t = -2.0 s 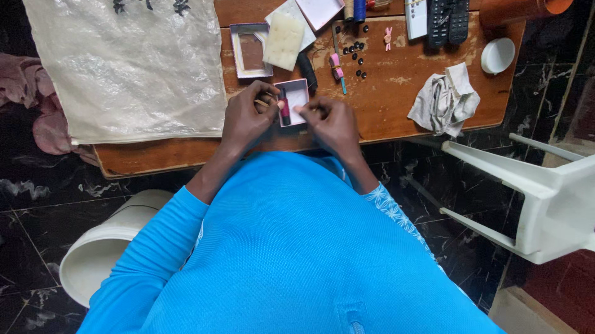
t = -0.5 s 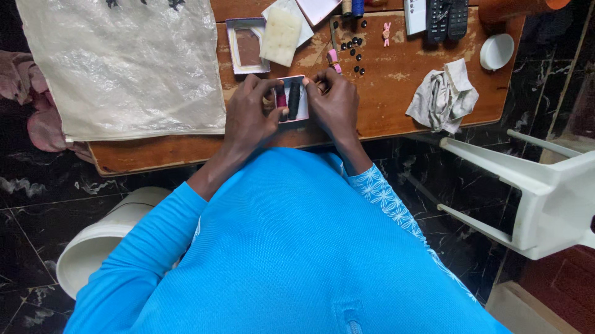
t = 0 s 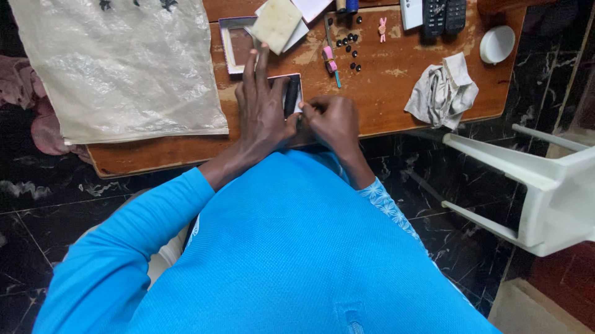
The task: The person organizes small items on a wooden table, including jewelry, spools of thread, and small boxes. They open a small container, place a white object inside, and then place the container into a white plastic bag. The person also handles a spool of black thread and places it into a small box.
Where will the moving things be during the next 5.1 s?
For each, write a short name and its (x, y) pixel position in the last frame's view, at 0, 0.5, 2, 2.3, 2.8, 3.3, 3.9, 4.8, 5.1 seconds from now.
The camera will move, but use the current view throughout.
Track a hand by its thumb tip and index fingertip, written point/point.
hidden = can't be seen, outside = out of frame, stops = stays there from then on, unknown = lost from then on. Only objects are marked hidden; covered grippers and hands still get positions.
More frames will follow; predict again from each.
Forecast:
black thread spool: (291, 95) (294, 93) (305, 103) (328, 140) (296, 103) (275, 109) (292, 112) (297, 118) (287, 113)
left hand: (293, 113)/(285, 81) (288, 119)/(284, 90) (297, 113)/(298, 93) (305, 138)/(312, 119) (294, 119)/(282, 112) (283, 117)/(276, 105) (297, 121)/(299, 102) (308, 132)/(294, 116) (305, 127)/(296, 114)
right hand: (302, 103)/(308, 104) (293, 109)/(305, 106) (314, 120)/(317, 120) (324, 110)/(327, 110) (304, 101)/(304, 109) (315, 113)/(311, 108) (350, 93)/(327, 103) (320, 103)/(311, 123) (305, 112)/(298, 119)

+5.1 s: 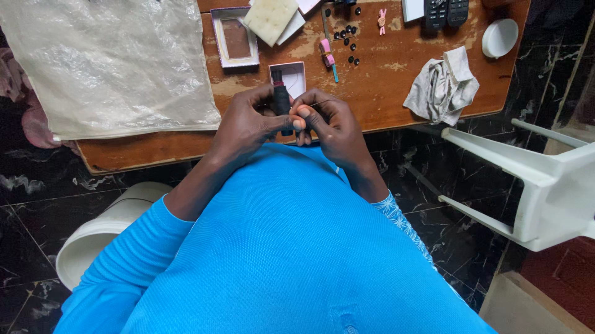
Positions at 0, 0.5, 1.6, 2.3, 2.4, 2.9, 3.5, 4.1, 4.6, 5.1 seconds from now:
black thread spool: (283, 108) (286, 106) (260, 118) (316, 106) (338, 98) (377, 48) (407, 39) (313, 70) (324, 67) (310, 61)
larger pink open box: (309, 5) (309, 5) (309, 5) (309, 5) (309, 5) outside outside (296, 43) (296, 62) (294, 72)
thin sewing needle: hidden (299, 104) hidden hidden hidden hidden hidden hidden (297, 77) (284, 70)
left hand: (301, 122)/(292, 109) (290, 115)/(288, 105) (212, 119)/(209, 102) (291, 91)/(295, 90) (299, 81)/(299, 82) outside outside (289, 48)/(294, 39) (286, 62)/(291, 46) (294, 73)/(295, 46)
right hand: (301, 107)/(294, 114) (303, 99)/(296, 103) (266, 115)/(262, 125) (295, 106)/(288, 107) (312, 93)/(303, 91) (348, 41)/(343, 40) (373, 33)/(378, 32) (304, 75)/(302, 58) (310, 71)/(326, 52) (306, 65)/(321, 57)

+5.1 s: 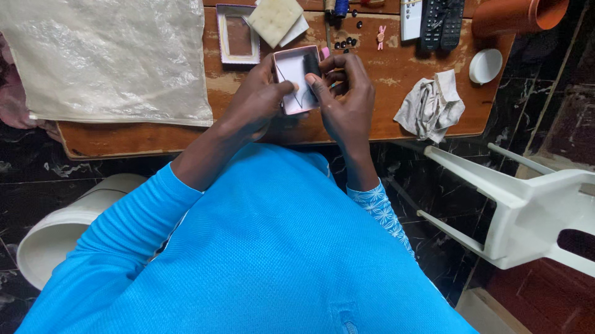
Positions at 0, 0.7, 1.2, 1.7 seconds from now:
black thread spool: (312, 72) (303, 80) (287, 78) (288, 72)
larger pink open box: (298, 80) (293, 79) (277, 78) (277, 73)
thin sewing needle: (284, 79) (278, 72) (262, 74) (262, 70)
left hand: (295, 82)/(297, 57) (286, 88)/(289, 64) (271, 87)/(275, 60) (263, 78)/(272, 61)
right hand: (308, 75)/(323, 69) (310, 86)/(324, 68) outside outside

